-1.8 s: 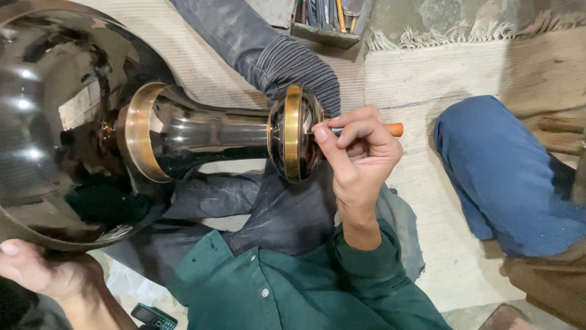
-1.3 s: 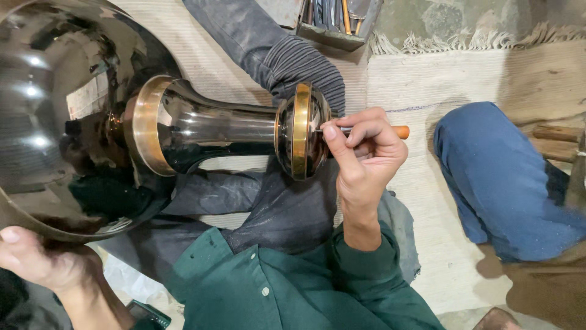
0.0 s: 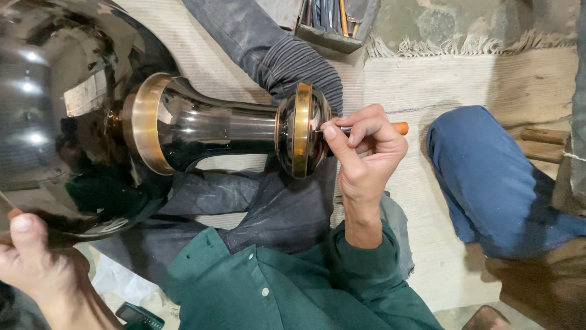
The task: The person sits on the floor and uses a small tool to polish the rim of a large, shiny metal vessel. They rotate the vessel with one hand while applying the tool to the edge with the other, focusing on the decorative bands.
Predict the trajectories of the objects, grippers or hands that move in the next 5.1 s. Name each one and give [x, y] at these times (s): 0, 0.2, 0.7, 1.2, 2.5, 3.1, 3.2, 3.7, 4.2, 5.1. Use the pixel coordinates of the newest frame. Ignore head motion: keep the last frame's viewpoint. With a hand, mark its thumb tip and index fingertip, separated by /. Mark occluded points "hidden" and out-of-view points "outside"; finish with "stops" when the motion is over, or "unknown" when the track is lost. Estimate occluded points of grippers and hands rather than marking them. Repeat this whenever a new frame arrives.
left hand: [31, 227]/[46, 213] [31, 225]/[47, 217] [70, 237]/[52, 240] [42, 220]/[25, 189] [41, 228]/[9, 198] [36, 213]/[44, 207] [30, 208]/[31, 185] [56, 228]/[18, 198] [38, 222]/[34, 196] [48, 231]/[25, 206]

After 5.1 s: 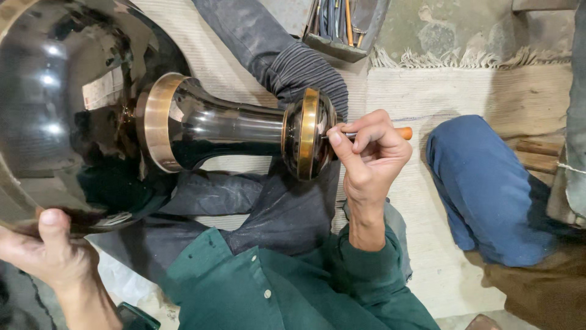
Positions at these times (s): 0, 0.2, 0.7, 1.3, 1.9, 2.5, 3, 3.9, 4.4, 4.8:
left hand: [57, 222]/[35, 198] [38, 200]/[29, 179] [67, 225]/[11, 195] [35, 200]/[26, 176] [57, 225]/[39, 201] [42, 213]/[28, 190] [60, 226]/[33, 198] [64, 225]/[17, 194] [31, 188]/[23, 159] [64, 222]/[15, 188]

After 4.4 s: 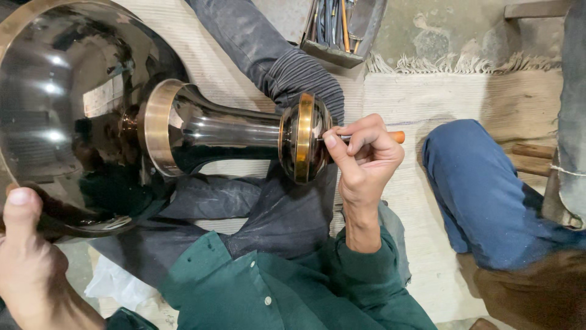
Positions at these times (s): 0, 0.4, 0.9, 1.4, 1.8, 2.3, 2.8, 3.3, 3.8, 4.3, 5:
left hand: [33, 192]/[26, 163] [65, 225]/[17, 192] [42, 203]/[27, 174] [73, 227]/[38, 206] [57, 220]/[10, 191] [55, 216]/[43, 198] [60, 229]/[21, 199] [67, 222]/[42, 210] [59, 226]/[34, 201] [49, 217]/[35, 196] [37, 207]/[33, 180]

